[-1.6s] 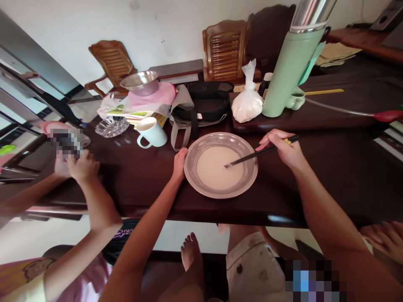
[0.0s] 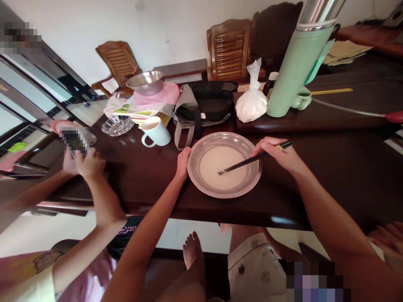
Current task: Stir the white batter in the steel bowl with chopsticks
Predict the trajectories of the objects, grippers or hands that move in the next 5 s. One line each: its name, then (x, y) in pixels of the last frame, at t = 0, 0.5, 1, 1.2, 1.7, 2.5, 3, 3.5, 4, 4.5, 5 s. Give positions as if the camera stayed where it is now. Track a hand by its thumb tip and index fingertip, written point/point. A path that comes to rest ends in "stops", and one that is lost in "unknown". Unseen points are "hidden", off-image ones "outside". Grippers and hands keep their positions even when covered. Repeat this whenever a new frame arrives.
pair of black chopsticks: (255, 159) (256, 151) (262, 158) (256, 151) (264, 158) (252, 157) (263, 152) (255, 159) (258, 152) (255, 160) (254, 153)
right hand: (261, 144)/(254, 152) (260, 142)/(254, 149) (265, 139)/(258, 148) (261, 142)/(254, 149) (265, 139)/(259, 148) (259, 145)/(253, 153) (267, 137)/(260, 146) (260, 144)/(255, 153) (262, 140)/(256, 148) (260, 143)/(254, 152) (259, 144)/(253, 151)

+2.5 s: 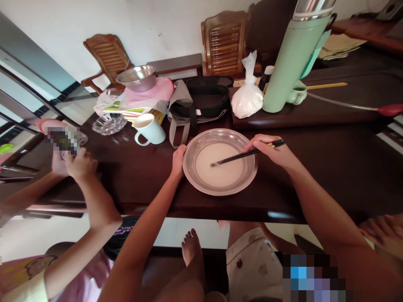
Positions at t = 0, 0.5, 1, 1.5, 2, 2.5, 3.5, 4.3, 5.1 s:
pair of black chopsticks: (248, 154) (259, 149) (251, 156) (254, 149) (251, 157) (250, 149) (246, 152) (256, 150) (257, 156)
right hand: (255, 142)/(249, 150) (262, 134)/(256, 142) (256, 141)/(251, 149) (258, 136)/(252, 144) (256, 140)/(250, 149) (255, 140)/(249, 148) (253, 143)/(249, 151) (259, 137)/(253, 145) (259, 138)/(252, 147)

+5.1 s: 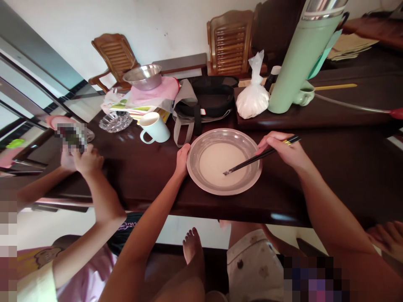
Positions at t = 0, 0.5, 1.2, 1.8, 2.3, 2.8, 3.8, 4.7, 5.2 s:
pair of black chopsticks: (261, 156) (253, 150) (254, 149) (251, 155) (258, 150) (256, 156) (261, 155) (251, 152) (265, 154)
right hand: (264, 138)/(257, 147) (259, 142)/(252, 150) (260, 141)/(253, 148) (257, 143)/(251, 151) (261, 139)/(255, 146) (261, 141)/(253, 148) (263, 138)/(257, 147) (259, 142)/(253, 150) (267, 136)/(260, 145)

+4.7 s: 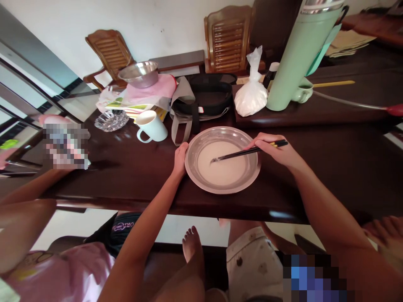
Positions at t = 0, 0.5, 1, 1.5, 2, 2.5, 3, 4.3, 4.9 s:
pair of black chopsticks: (250, 151) (264, 152) (251, 152) (263, 147) (257, 155) (254, 148) (262, 150) (258, 145) (251, 151)
left hand: (187, 144)/(186, 153) (188, 144)/(186, 154) (188, 144)/(186, 153) (188, 144)/(185, 154) (188, 144)/(186, 153) (188, 144)/(186, 153) (188, 144)/(186, 153) (187, 144)/(185, 153) (143, 145)/(146, 146)
right hand: (258, 141)/(253, 149) (267, 134)/(259, 143) (258, 141)/(252, 149) (267, 132)/(260, 141) (262, 138)/(256, 146) (260, 138)/(253, 146) (267, 133)/(260, 142) (262, 136)/(255, 143) (257, 142)/(251, 149)

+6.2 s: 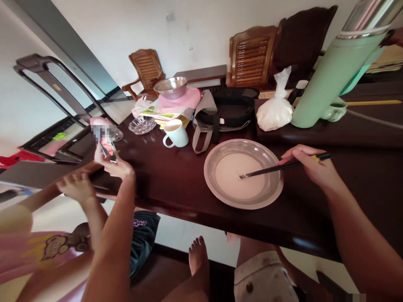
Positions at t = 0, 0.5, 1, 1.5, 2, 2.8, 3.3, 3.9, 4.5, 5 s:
pair of black chopsticks: (283, 167) (278, 164) (284, 168) (277, 161) (289, 167) (278, 169) (279, 163) (276, 169) (291, 167) (276, 168)

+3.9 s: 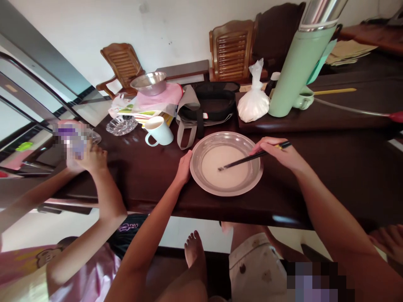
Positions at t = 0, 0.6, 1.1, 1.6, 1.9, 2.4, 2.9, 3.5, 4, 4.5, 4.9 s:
pair of black chopsticks: (254, 157) (266, 153) (255, 156) (258, 149) (254, 151) (265, 151) (258, 158) (267, 152) (258, 157) (256, 151) (258, 151)

